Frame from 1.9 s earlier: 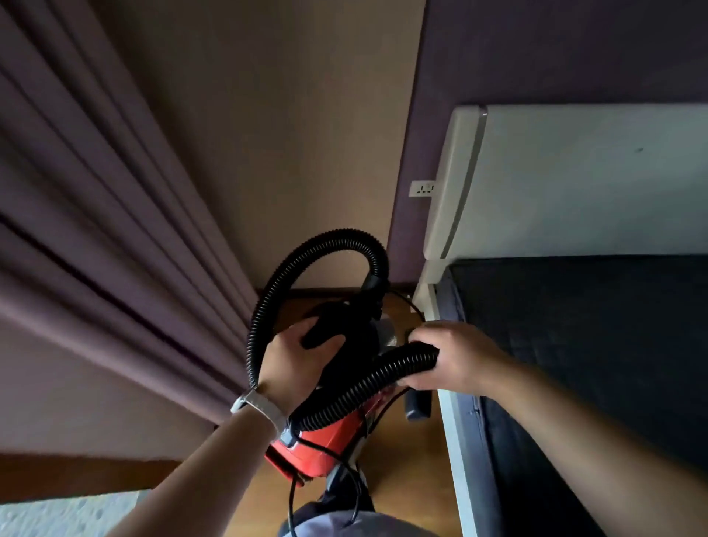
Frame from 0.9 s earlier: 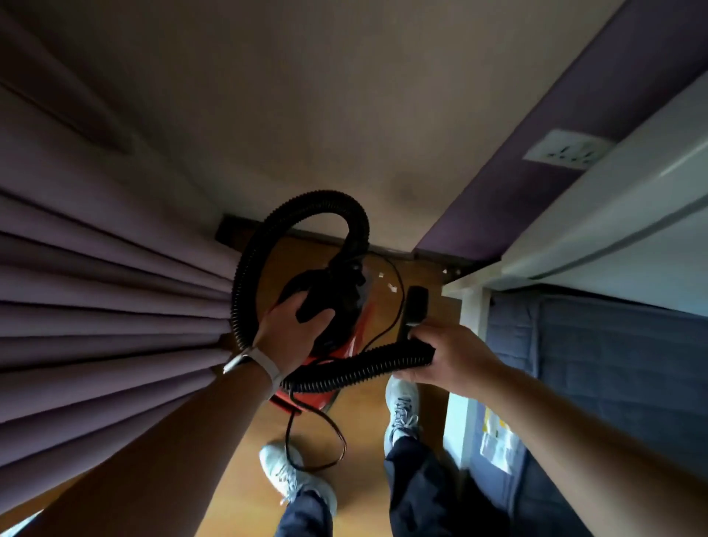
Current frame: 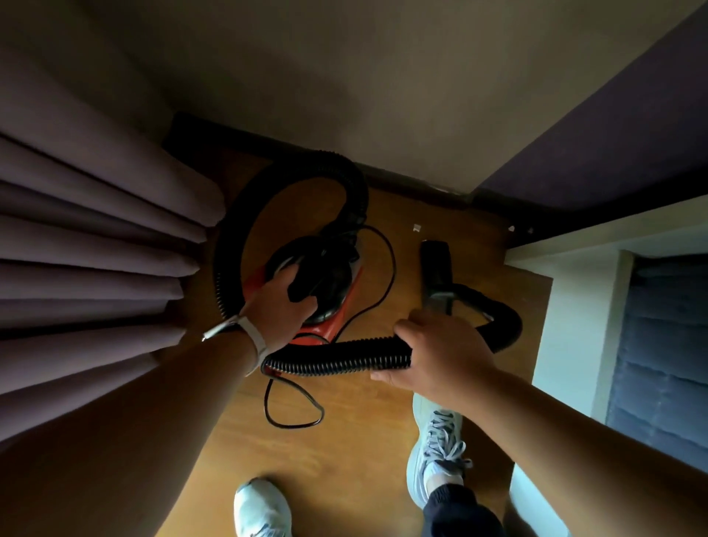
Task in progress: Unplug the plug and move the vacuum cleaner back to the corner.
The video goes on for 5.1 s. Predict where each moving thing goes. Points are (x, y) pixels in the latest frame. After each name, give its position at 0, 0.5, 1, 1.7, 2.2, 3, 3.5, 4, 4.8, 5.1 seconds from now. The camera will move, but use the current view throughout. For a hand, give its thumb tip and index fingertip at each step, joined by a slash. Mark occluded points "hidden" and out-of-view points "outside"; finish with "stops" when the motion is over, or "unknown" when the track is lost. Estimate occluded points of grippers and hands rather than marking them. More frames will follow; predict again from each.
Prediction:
red and black vacuum cleaner: (312, 288) (306, 301) (299, 330) stops
black ribbed vacuum hose with nozzle: (337, 357) (326, 352) (314, 330) (312, 321) (327, 334) (343, 329) (378, 322) (423, 321) (419, 330) (410, 321)
black power cord with plug: (310, 399) (302, 392) (301, 378) (295, 387) (154, 386) (319, 261) (373, 310) (400, 237) (399, 221) (422, 214)
left hand: (313, 296)/(308, 261) (302, 302)/(299, 268) (244, 317)/(225, 317) (271, 313)/(283, 341) (81, 308)/(120, 317) (326, 261)/(324, 249) (375, 299)/(367, 286) (412, 281)/(405, 280) (400, 293)/(402, 283) (415, 234)/(412, 235)
right hand: (370, 375)/(404, 349) (366, 363)/(398, 345) (372, 325)/(391, 296) (363, 333)/(376, 295) (387, 327)/(409, 307) (404, 328)/(417, 300) (417, 321)/(439, 302) (450, 322)/(469, 310) (449, 329)/(454, 312) (449, 321)/(465, 308)

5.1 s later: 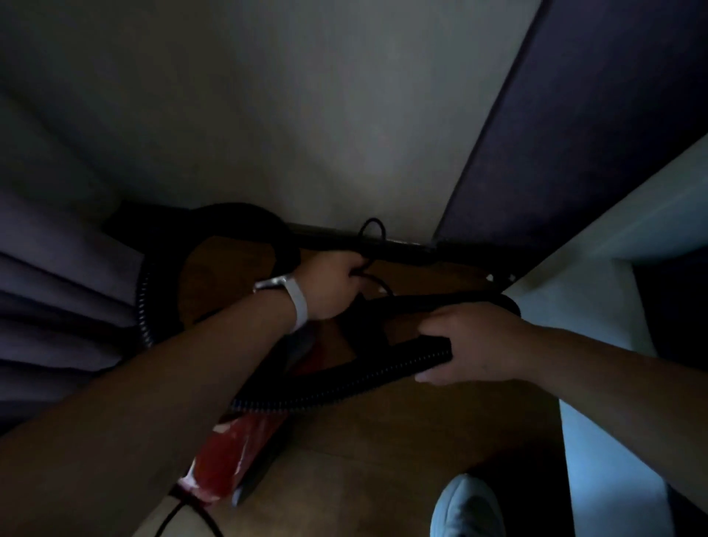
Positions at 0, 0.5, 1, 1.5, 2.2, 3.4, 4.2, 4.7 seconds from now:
red and black vacuum cleaner: (238, 426) (238, 426) (238, 426) (206, 428) (246, 390) (174, 424) (121, 467) (110, 401)
black ribbed vacuum hose with nozzle: (348, 379) (260, 394) (193, 386) outside (160, 308) (63, 333) outside (91, 279)
black power cord with plug: (367, 255) (72, 59) outside outside outside outside outside outside
left hand: (362, 278)/(359, 280) (68, 71)/(74, 89) outside outside outside outside outside outside
right hand: (415, 381)/(435, 360) (365, 390)/(380, 365) (291, 390)/(260, 335) (135, 438)/(129, 426) (208, 403)/(207, 389) (98, 470)/(137, 409) (37, 499)/(31, 462) (29, 407)/(67, 365)

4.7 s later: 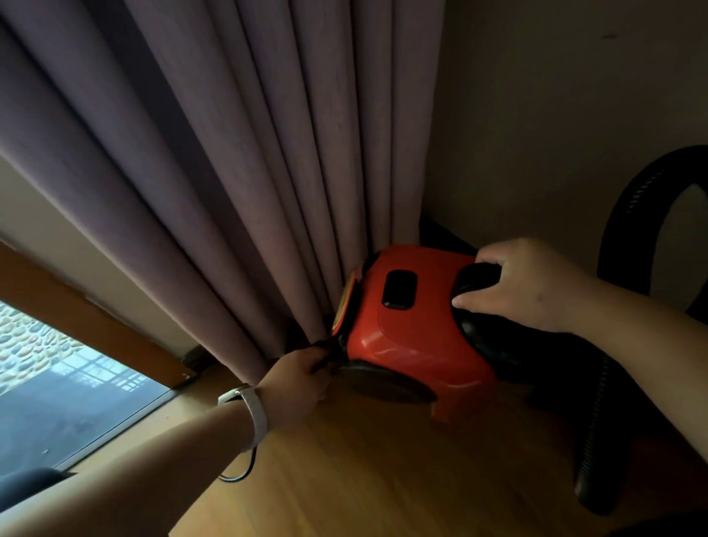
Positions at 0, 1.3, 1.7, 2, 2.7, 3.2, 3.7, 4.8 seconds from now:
red and black vacuum cleaner: (431, 327) (416, 327) (417, 342) (405, 368) (408, 373) (424, 327) (417, 342) (406, 347)
black ribbed vacuum hose with nozzle: (623, 260) (606, 272) (595, 283) (571, 281) (590, 279) (623, 264) (600, 267) (598, 263)
black power cord with plug: (249, 465) (293, 424) (282, 406) (274, 392) (267, 382) (300, 392) (292, 408) (288, 402)
left hand: (329, 363)/(342, 365) (319, 356)/(320, 375) (335, 362)/(329, 364) (327, 362)/(318, 345) (309, 331)/(308, 337) (326, 344)/(327, 351) (327, 352)/(322, 342) (303, 316)/(312, 322)
right hand: (451, 301)/(478, 292) (434, 309)/(454, 295) (430, 326)/(455, 311) (421, 356)/(445, 335) (435, 353)/(453, 333) (445, 296)/(473, 289) (435, 325)/(455, 308) (430, 319)/(453, 303)

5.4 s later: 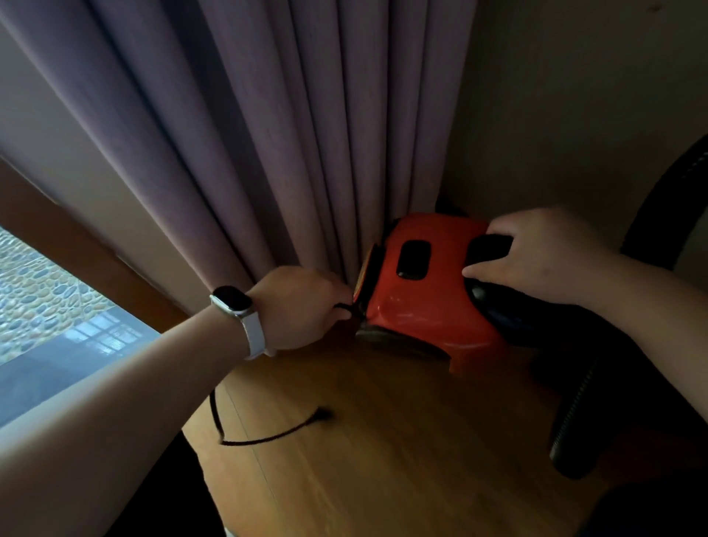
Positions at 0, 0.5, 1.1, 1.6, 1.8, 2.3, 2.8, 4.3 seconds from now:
red and black vacuum cleaner: (448, 290) (423, 335) (439, 294) (437, 300) (427, 320) (425, 325) (435, 318) (412, 355)
black ribbed vacuum hose with nozzle: (653, 238) (619, 225) (660, 240) (638, 230) (630, 231) (631, 236) (627, 256) (479, 287)
black power cord with plug: (227, 441) (325, 297) (307, 400) (249, 377) (224, 359) (297, 365) (338, 374) (362, 379)
left hand: (356, 301)/(360, 301) (318, 288)/(328, 289) (329, 309)/(334, 319) (360, 305)/(359, 299) (334, 294)/(334, 283) (324, 295)/(332, 297) (338, 344)/(354, 333) (350, 372)/(354, 368)
right hand: (459, 273)/(487, 260) (449, 318)/(468, 297) (464, 255)/(499, 249) (455, 293)/(475, 273) (449, 312)/(472, 290) (453, 310)/(475, 289) (450, 293)/(479, 281) (381, 327)/(387, 316)

